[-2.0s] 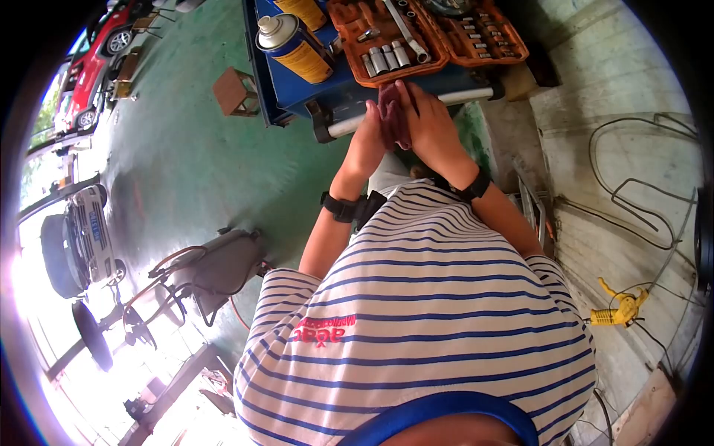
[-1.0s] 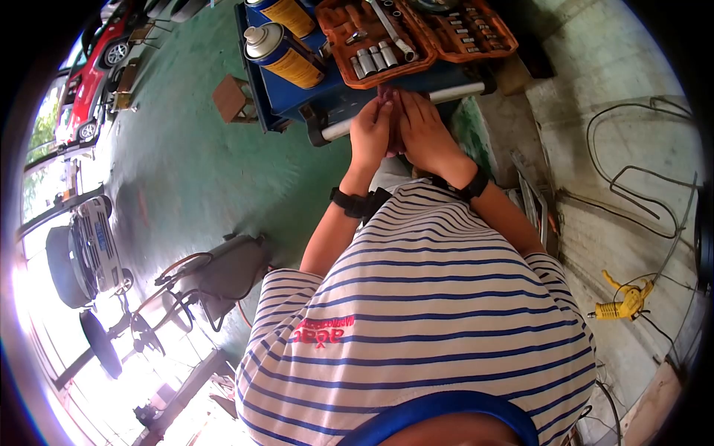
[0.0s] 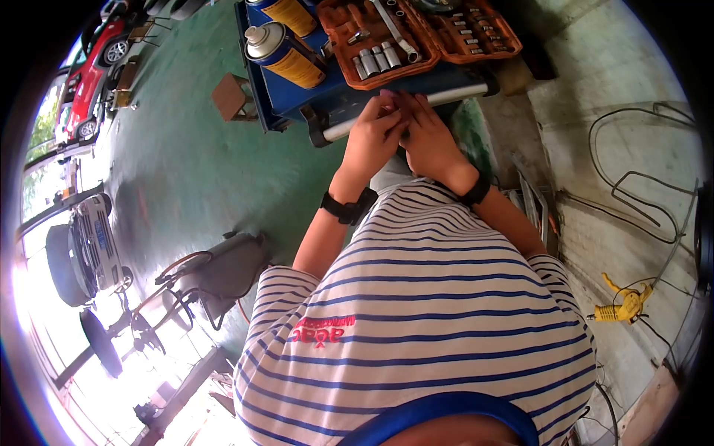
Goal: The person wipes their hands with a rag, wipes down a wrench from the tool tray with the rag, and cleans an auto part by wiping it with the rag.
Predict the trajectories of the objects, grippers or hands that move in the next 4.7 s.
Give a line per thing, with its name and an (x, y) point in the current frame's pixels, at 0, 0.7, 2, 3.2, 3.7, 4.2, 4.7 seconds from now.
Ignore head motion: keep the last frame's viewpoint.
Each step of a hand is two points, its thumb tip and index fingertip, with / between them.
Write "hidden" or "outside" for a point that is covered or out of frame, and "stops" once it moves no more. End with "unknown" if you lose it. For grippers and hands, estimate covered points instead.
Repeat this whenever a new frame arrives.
maroon cloth rag: (392, 105) (387, 113) (391, 105) (382, 120) (384, 111) (388, 114) (388, 117)
left hand: (404, 125)/(403, 114) (378, 111)/(375, 104) (397, 125)/(400, 114) (352, 115)/(352, 105) (374, 112)/(380, 98) (385, 113)/(370, 105) (378, 116)/(366, 105)
right hand: (401, 139)/(393, 117) (408, 143)/(399, 126) (401, 134)/(397, 117) (422, 134)/(416, 128) (387, 147)/(386, 142) (399, 139)/(404, 140) (400, 142)/(401, 141)

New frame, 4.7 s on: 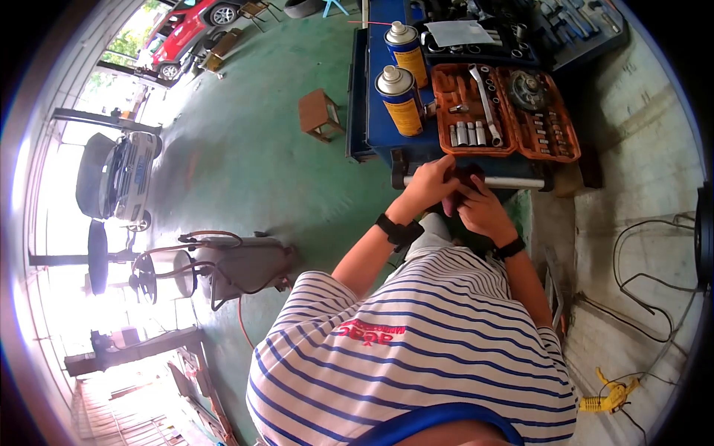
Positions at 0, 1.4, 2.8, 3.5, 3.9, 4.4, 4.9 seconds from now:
left hand: (455, 181)/(448, 169) (448, 181)/(447, 174) (450, 183)/(444, 174) (457, 175)/(448, 169) (448, 172)/(439, 168) (464, 190)/(463, 183) (466, 182)/(465, 174)
right hand: (462, 210)/(463, 209) (462, 213)/(467, 217) (459, 215)/(463, 215) (453, 210)/(453, 202) (454, 208)/(455, 204) (450, 219)/(452, 216) (454, 214)/(455, 208)

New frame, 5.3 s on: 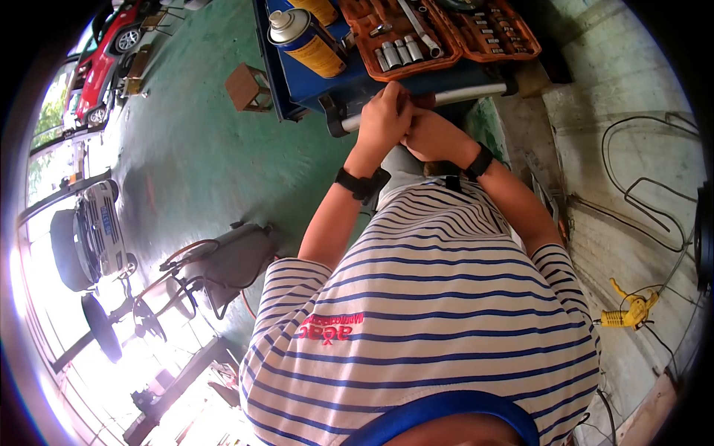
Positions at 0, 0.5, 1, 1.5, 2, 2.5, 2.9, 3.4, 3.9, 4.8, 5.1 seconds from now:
maroon cloth rag: (417, 105) (411, 106) (415, 107) (416, 105) (413, 107) (420, 103) (402, 113) (398, 109) (427, 91) (427, 105) (427, 104)
left hand: (408, 101)/(402, 93) (398, 101)/(389, 95) (418, 112)/(410, 105) (411, 122)/(407, 117) (405, 133)/(404, 123) (420, 115)/(410, 109) (377, 98)/(374, 95) (369, 96)/(363, 89) (457, 96)/(457, 89) (424, 95)/(418, 91) (426, 88)/(419, 81)
right hand: (411, 143)/(413, 138) (410, 142)/(416, 140) (409, 142)/(405, 135) (412, 144)/(409, 139) (406, 144)/(400, 136) (412, 148)/(399, 135) (426, 136)/(418, 127) (428, 121)/(421, 92) (438, 123)/(439, 101) (443, 121)/(431, 106) (440, 120)/(427, 101)

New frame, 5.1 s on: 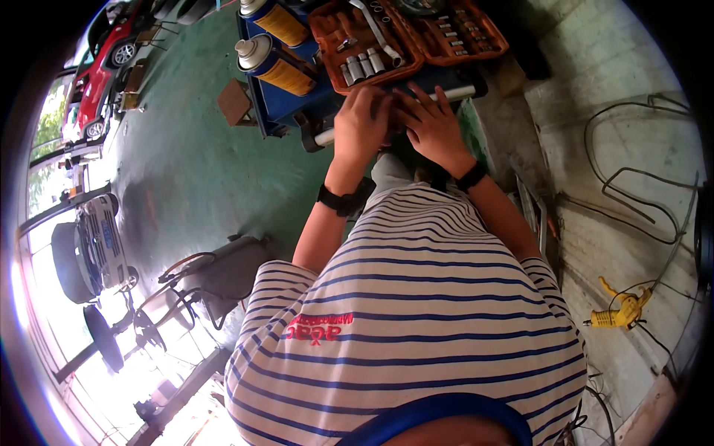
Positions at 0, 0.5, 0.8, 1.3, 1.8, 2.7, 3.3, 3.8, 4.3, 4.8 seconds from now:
maroon cloth rag: (393, 114) (389, 102) (387, 102) (387, 104) (389, 102) (386, 117) (380, 112) (401, 98) (400, 113) (355, 118)
left hand: (387, 98)/(380, 92) (431, 123)/(439, 103) (414, 135)/(431, 114) (400, 143)/(421, 126) (418, 121)/(428, 105) (370, 117)/(369, 104) (359, 99)/(363, 88) (417, 125)/(422, 108) (411, 149)/(423, 131) (315, 105)/(339, 86)
right hand: (410, 128)/(395, 111) (410, 125)/(407, 103) (413, 128)/(407, 111) (414, 130)/(406, 115) (411, 133)/(403, 114) (517, 97)/(488, 66) (489, 72)/(450, 46) (413, 54)/(398, 32) (446, 33)/(406, 21) (424, 50)/(385, 38)

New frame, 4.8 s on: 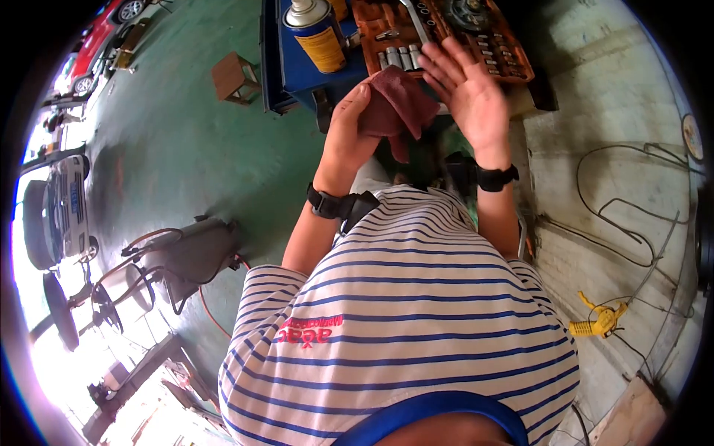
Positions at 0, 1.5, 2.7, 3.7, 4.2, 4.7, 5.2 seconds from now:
maroon cloth rag: (396, 106) (419, 128) (401, 109) (399, 109) (400, 109) (388, 113) (378, 113)
left hand: (361, 82)/(386, 71) (372, 138)/(372, 131) (387, 124)/(385, 104) (392, 126)/(381, 119) (390, 121)/(388, 106) (366, 127)/(380, 102) (362, 128)/(367, 103)
right hand: (481, 63)/(443, 40) (448, 120)/(451, 113) (406, 119)/(402, 104) (403, 117)/(403, 104) (402, 119)/(398, 99) (387, 132)/(387, 103) (375, 140)/(370, 107)

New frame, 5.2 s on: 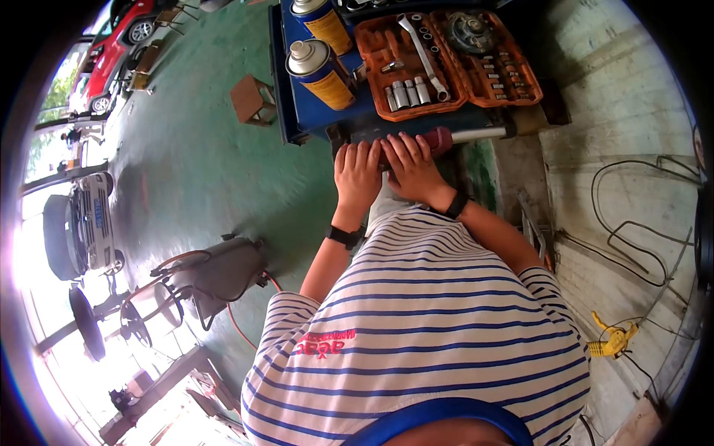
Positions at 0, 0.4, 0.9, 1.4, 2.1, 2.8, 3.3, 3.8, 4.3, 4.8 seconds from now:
maroon cloth rag: (390, 147) (403, 150) (464, 137) (444, 138) (414, 148) (412, 147) (419, 147) (421, 147) (442, 144) (451, 159)
left hand: (376, 163)/(378, 139) (394, 163)/(388, 138) (451, 150)/(456, 126) (427, 156)/(438, 127) (354, 173)/(358, 164) (373, 166)/(366, 168) (364, 160)/(361, 155) (361, 156)/(356, 149) (366, 156)/(364, 150) (353, 137)/(362, 137)
right hand: (390, 173)/(382, 142) (417, 156)/(396, 140) (477, 145)/(468, 125) (446, 151)/(447, 128) (472, 152)/(476, 141) (472, 142)/(480, 141) (489, 147)/(495, 148) (479, 141)/(487, 142) (515, 140)/(509, 139) (541, 142)/(532, 135)

